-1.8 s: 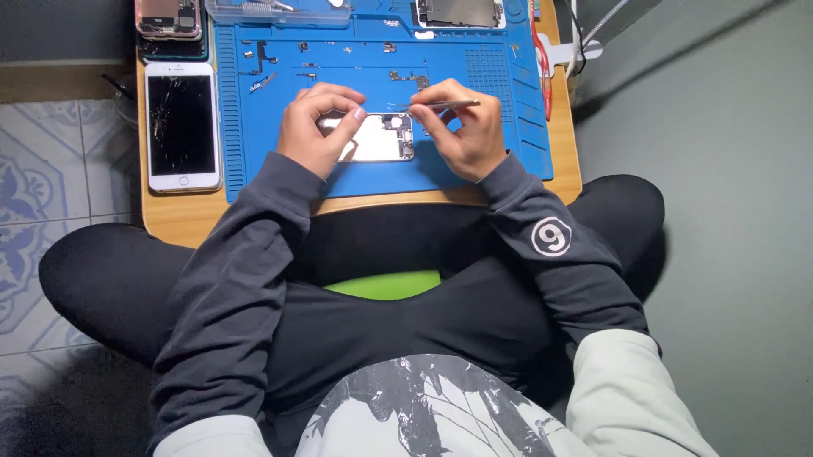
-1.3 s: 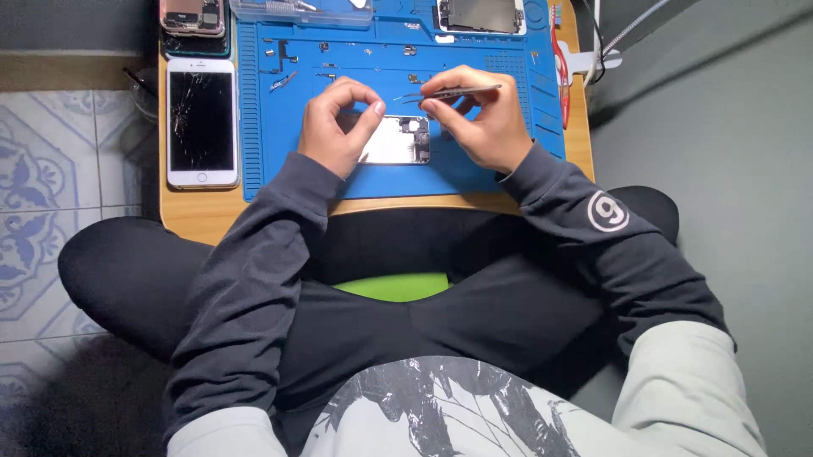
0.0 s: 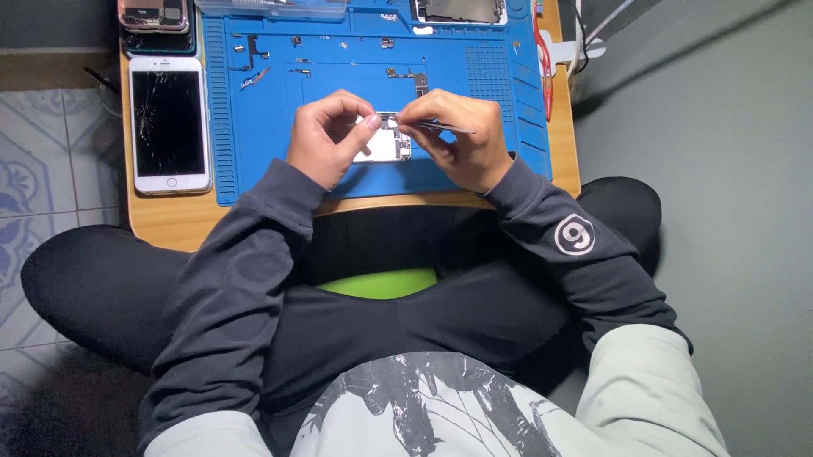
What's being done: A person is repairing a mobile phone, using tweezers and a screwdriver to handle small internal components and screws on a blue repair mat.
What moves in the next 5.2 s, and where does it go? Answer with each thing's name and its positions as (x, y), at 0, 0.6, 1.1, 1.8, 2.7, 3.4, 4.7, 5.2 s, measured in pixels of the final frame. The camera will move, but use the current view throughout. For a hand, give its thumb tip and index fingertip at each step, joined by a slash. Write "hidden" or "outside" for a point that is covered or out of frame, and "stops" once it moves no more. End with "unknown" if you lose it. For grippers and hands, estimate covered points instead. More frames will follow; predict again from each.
metal tweezers: (434, 124) (433, 124) (432, 129) (438, 126) (432, 132) (432, 131) (430, 133) (442, 86)
left hand: (379, 118)/(377, 122) (377, 119)/(375, 122) (379, 120)/(376, 124) (379, 121)/(379, 125) (379, 121)/(379, 125) (376, 119)/(378, 123) (376, 121)/(378, 125) (394, 148)/(377, 110)
right hand: (398, 117)/(398, 125) (398, 123)/(402, 119) (398, 127)/(399, 127) (401, 127)/(404, 125) (397, 131)/(401, 129) (396, 129)/(398, 128) (399, 133)/(398, 132) (418, 87)/(414, 98)

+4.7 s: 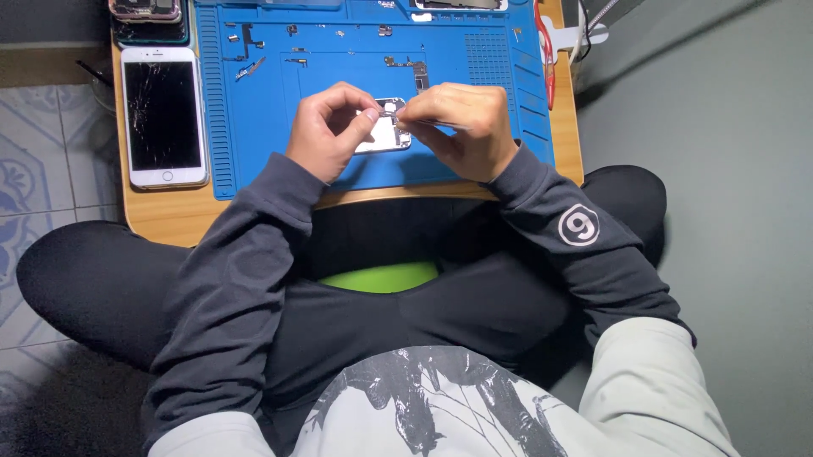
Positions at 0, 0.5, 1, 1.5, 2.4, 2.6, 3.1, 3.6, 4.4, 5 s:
metal tweezers: (432, 122) (444, 73) (423, 88) (419, 88) (419, 84) (418, 84) (419, 84) (422, 80) (418, 87) (418, 87)
left hand: (376, 111)/(379, 115) (394, 139)/(377, 100) (390, 138)/(379, 115) (389, 140)/(380, 115) (393, 134)/(380, 104) (393, 135)/(380, 105) stops
right hand: (400, 122)/(399, 121) (419, 75)/(415, 87) (401, 88)/(400, 95) (399, 88)/(394, 92) (396, 87)/(397, 96) (396, 86)/(397, 95) (397, 87)/(396, 94) (398, 84)/(408, 103) (400, 90)/(399, 91) (400, 91)/(400, 91)

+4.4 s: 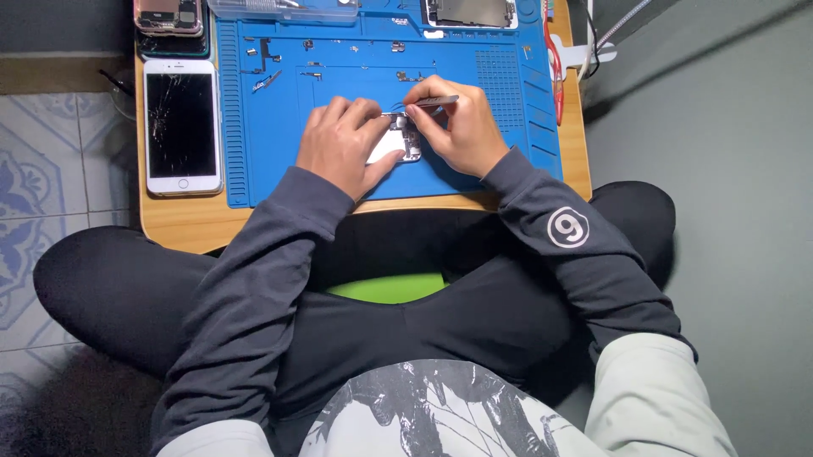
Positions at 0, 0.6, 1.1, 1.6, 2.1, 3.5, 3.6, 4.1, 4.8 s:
metal tweezers: (427, 102) (427, 102) (421, 109) (411, 112) (413, 109) (454, 93) (451, 103) (442, 121) (441, 121)
left hand: (402, 152)/(388, 121) (401, 154)/(378, 126) (397, 154)/(379, 125) (396, 153)/(380, 125) (397, 153)/(381, 125) (387, 121)/(384, 121) stops
right hand: (410, 105)/(408, 106) (409, 106)/(409, 105) (402, 107)/(402, 110) (393, 110)/(396, 112) (396, 110)/(398, 113) (423, 96)/(420, 107) (420, 106)/(418, 102) (411, 115)/(404, 118) (410, 115)/(402, 119)

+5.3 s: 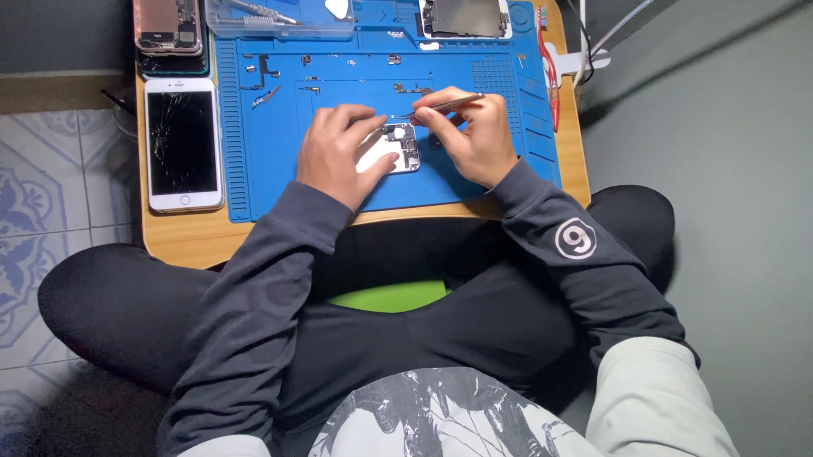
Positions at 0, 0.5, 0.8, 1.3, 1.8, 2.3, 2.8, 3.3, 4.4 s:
metal tweezers: (443, 107) (428, 110) (425, 110) (424, 109) (424, 109) (424, 109) (442, 95) (428, 114) (422, 127)
left hand: (390, 154)/(383, 123) (394, 157)/(389, 139) (394, 158)/(390, 139) (395, 159)/(389, 139) (395, 158)/(384, 132) (397, 158)/(384, 132) (402, 157)/(387, 131) (399, 158)/(390, 138) (399, 160)/(390, 138)
right hand: (419, 105)/(415, 109) (408, 114)/(405, 119) (405, 113)/(403, 116) (405, 113)/(402, 115) (406, 113)/(402, 116) (404, 113)/(402, 117) (420, 96)/(419, 118) (406, 115)/(401, 116) (404, 125)/(400, 126)

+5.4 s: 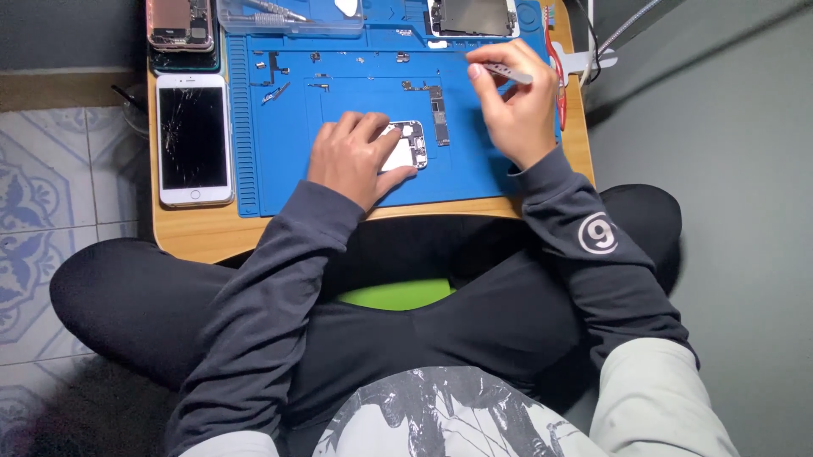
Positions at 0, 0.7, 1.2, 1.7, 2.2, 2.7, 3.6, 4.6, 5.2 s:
metal tweezers: (500, 70) (522, 64) (532, 61) (515, 86) stops
small blue screwdriver: hidden outside outside outside (362, 26) (459, 69) (424, 99) (411, 88) (406, 93)
right hand: (476, 63)/(469, 62) (526, 57)/(519, 48) (519, 85)/(515, 68) (343, 3)/(344, 9) outside (456, 70)/(458, 67) (406, 96)/(406, 72) (398, 106)/(416, 70) (397, 110)/(411, 73)

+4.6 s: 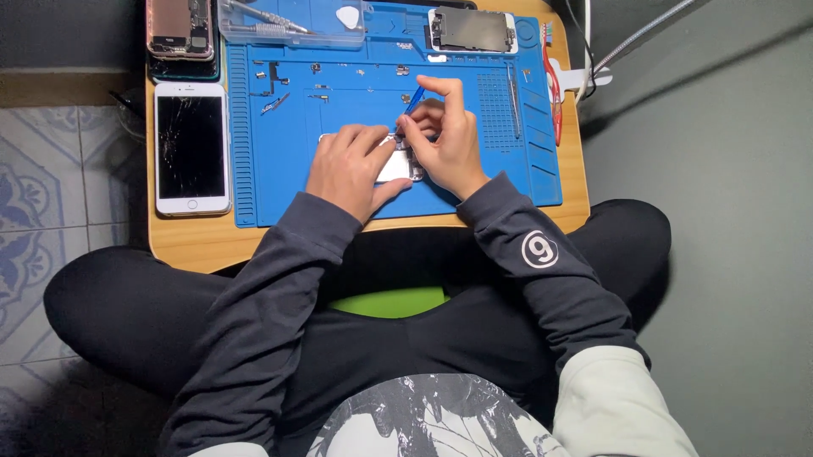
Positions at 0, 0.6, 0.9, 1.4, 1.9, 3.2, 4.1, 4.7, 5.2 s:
small blue screwdriver: (413, 103) (408, 107) (405, 107) (398, 112) (395, 113) (410, 116) (404, 116) (407, 115) (402, 111)
right hand: (399, 120)/(418, 85) (398, 123)/(413, 88) (397, 122)/(406, 90) (401, 113)/(394, 103) (397, 109)/(386, 102) (403, 108)/(407, 105) (395, 111)/(400, 102) (396, 113)/(406, 100) (396, 113)/(396, 90)

